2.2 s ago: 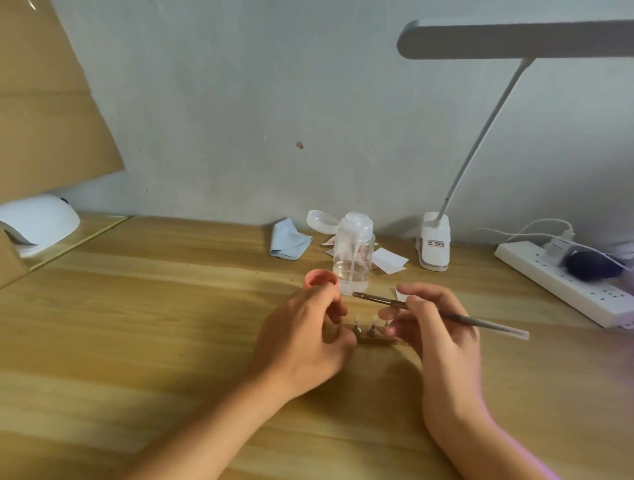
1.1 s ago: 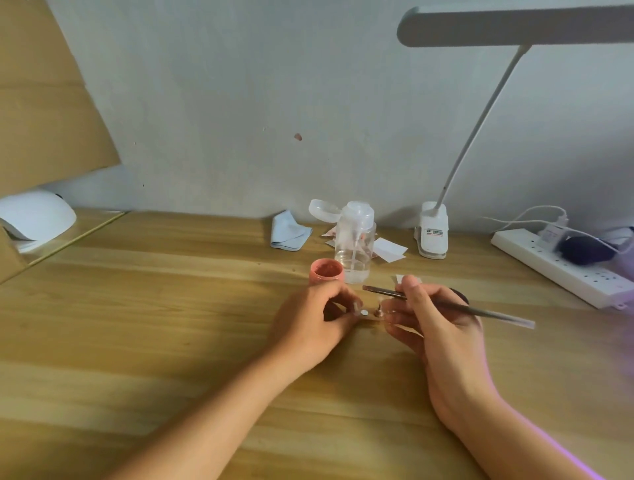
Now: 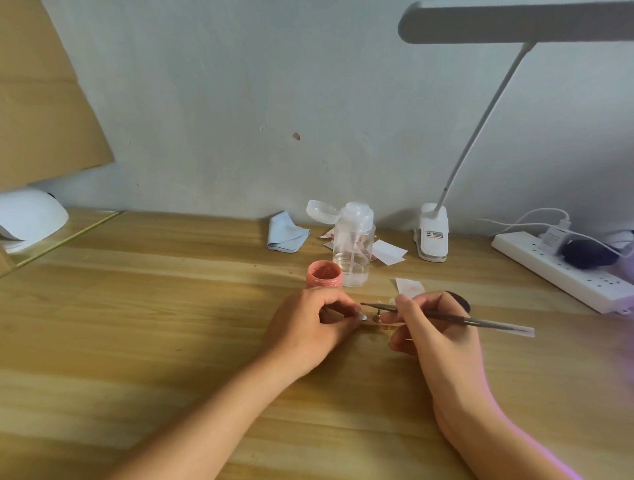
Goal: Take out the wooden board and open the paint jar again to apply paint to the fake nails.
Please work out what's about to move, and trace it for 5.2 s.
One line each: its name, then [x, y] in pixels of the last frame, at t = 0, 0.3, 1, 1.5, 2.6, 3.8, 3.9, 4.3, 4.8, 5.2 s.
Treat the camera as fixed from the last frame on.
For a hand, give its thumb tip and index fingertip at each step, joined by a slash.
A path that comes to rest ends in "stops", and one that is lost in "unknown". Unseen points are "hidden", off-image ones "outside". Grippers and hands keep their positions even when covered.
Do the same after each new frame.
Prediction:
thin nail art brush: [448, 318] [447, 319] [461, 320] [381, 259] [449, 331] [452, 335] [447, 335] [449, 337] [451, 337] [440, 324]
right hand: [399, 296]/[408, 314] [397, 298]/[406, 312] [412, 289]/[418, 302] [353, 248]/[362, 262] [404, 300]/[412, 317] [405, 305]/[415, 328] [403, 305]/[412, 328] [405, 307]/[417, 328] [406, 309]/[416, 328] [409, 298]/[400, 288]

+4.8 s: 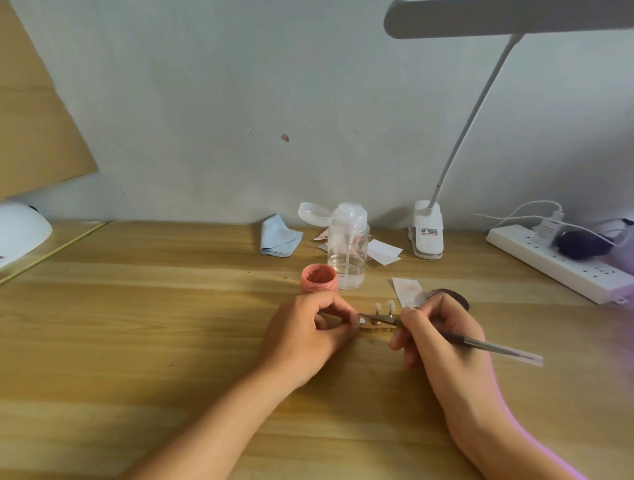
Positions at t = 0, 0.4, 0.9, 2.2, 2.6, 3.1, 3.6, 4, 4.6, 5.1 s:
thin nail art brush: [452, 337] [441, 326] [352, 256] [450, 324] [403, 259] [389, 249] [457, 319] [449, 346] [455, 351] [458, 346]
right hand: [405, 310]/[416, 330] [408, 301]/[398, 290] [329, 257]/[337, 267] [403, 301]/[411, 317] [359, 247]/[373, 262] [350, 249]/[362, 256] [403, 295]/[406, 306] [387, 317]/[400, 327] [385, 320]/[400, 328] [394, 312]/[410, 329]

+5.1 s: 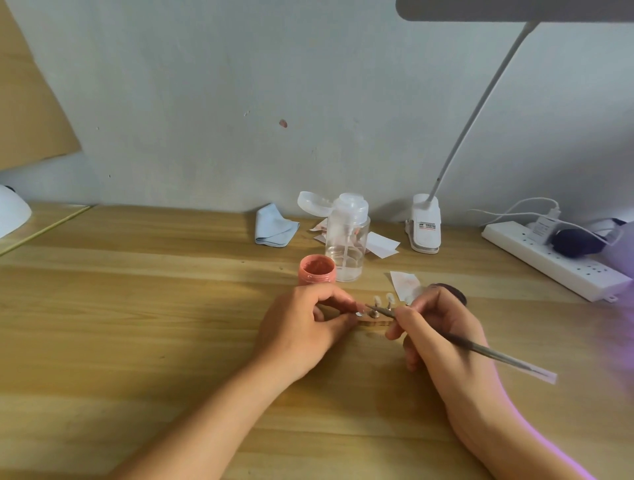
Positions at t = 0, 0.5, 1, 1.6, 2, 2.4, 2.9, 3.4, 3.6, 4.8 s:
right hand: [395, 306]/[412, 324] [396, 304]/[413, 321] [391, 306]/[405, 323] [396, 304]/[412, 326] [389, 309]/[404, 326] [392, 306]/[408, 327] [392, 310]/[409, 330] [405, 298]/[412, 309] [395, 300]/[412, 324] [399, 295]/[415, 324]

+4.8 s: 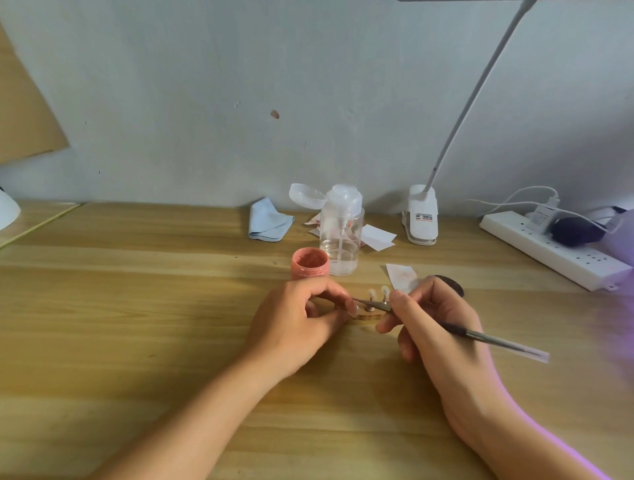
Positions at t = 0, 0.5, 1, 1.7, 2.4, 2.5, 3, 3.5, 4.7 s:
thin nail art brush: [451, 328] [451, 328] [457, 330] [461, 332] [457, 331] [459, 332] [427, 310] [347, 239] [447, 334]
right hand: [393, 288]/[410, 317] [396, 289]/[410, 316] [396, 299]/[413, 321] [400, 288]/[413, 312] [392, 294]/[409, 307] [390, 295]/[408, 308] [388, 277]/[391, 272] [323, 241]/[334, 259] [390, 305]/[406, 322]

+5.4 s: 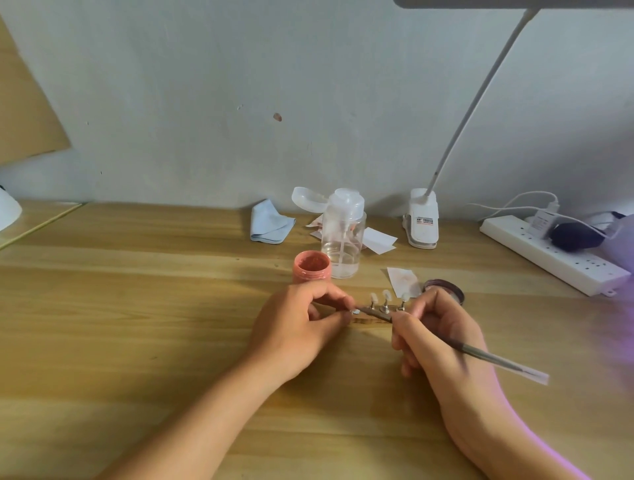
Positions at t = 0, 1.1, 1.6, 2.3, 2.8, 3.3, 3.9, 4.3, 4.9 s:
thin nail art brush: [453, 342] [451, 339] [460, 344] [459, 347] [461, 341] [467, 338] [463, 336] [461, 335] [480, 340]
right hand: [392, 316]/[410, 331] [397, 311]/[415, 323] [399, 319]/[417, 326] [401, 324]/[417, 323] [397, 315]/[418, 326] [401, 309]/[426, 326] [406, 306]/[423, 327] [406, 303]/[423, 324] [421, 297]/[439, 324]

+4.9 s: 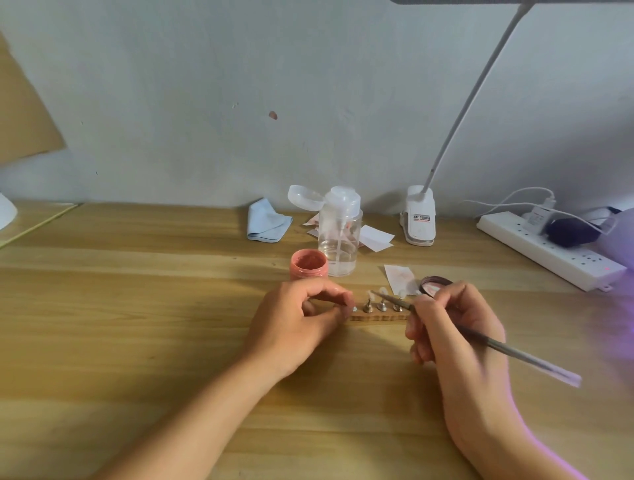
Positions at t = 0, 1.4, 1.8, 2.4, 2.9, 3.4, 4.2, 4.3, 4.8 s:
thin nail art brush: [475, 336] [472, 335] [470, 343] [461, 349] [456, 350] [467, 343] [464, 341] [464, 341] [479, 343]
left hand: [349, 308]/[353, 306] [359, 321]/[354, 314] [356, 326]/[358, 319] [360, 326]/[360, 316] [362, 327]/[360, 315] [358, 327]/[359, 318] [357, 326]/[358, 314] stops
right hand: [416, 294]/[435, 320] [416, 295]/[423, 304] [409, 315]/[419, 327] [398, 325]/[409, 326] [393, 323]/[407, 329] [408, 315]/[417, 326] [404, 316]/[419, 327] [405, 317]/[418, 327] [409, 311]/[427, 329]

